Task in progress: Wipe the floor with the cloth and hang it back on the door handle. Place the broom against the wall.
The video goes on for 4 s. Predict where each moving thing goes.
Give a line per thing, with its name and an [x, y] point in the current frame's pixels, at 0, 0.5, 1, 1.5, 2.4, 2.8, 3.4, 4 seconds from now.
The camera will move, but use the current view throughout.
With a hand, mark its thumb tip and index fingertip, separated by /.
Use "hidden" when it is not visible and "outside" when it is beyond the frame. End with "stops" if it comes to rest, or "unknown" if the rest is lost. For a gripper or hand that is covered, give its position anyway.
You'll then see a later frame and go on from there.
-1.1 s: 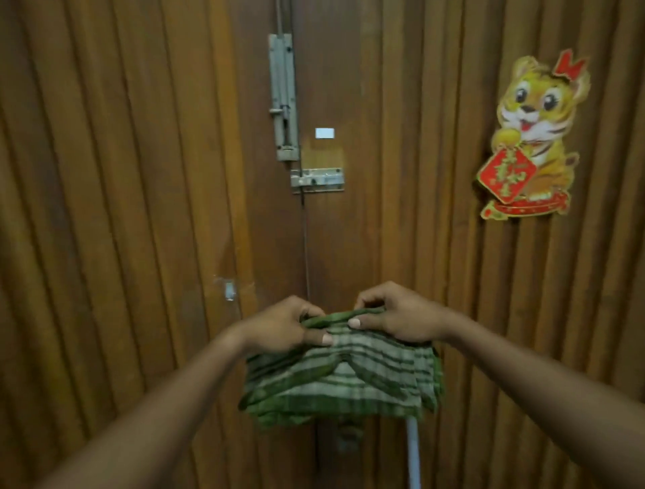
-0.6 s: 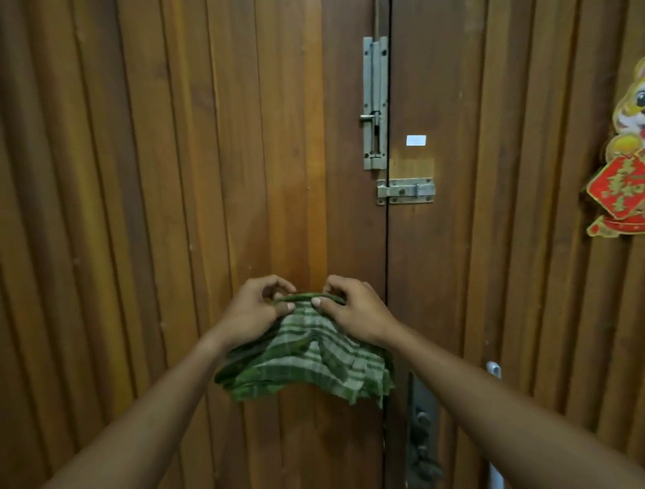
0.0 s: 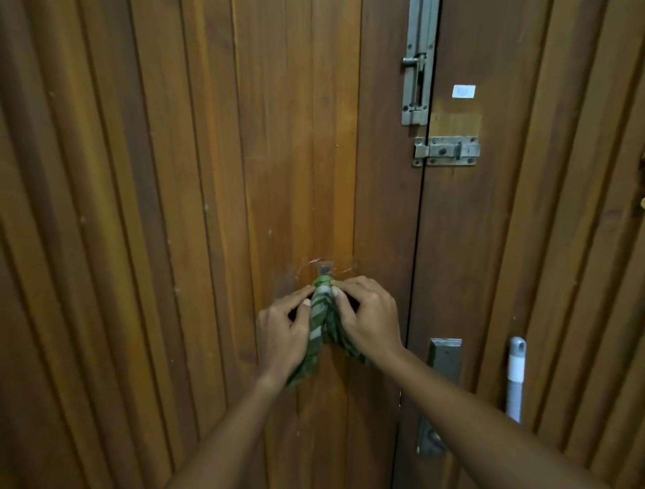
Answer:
green plaid cloth: [322, 321] [316, 308] [289, 308] [289, 308] hidden hidden hidden hidden
broom with gray handle and orange head: [514, 403] [514, 403] [514, 403] outside outside hidden hidden hidden
left hand: [308, 297]/[314, 284] [318, 337]/[296, 308] [428, 423]/[428, 402] [533, 455]/[506, 435] outside unknown
right hand: [336, 289]/[334, 282] [345, 339]/[354, 299] [464, 375]/[460, 356] [516, 403]/[511, 395] outside unknown

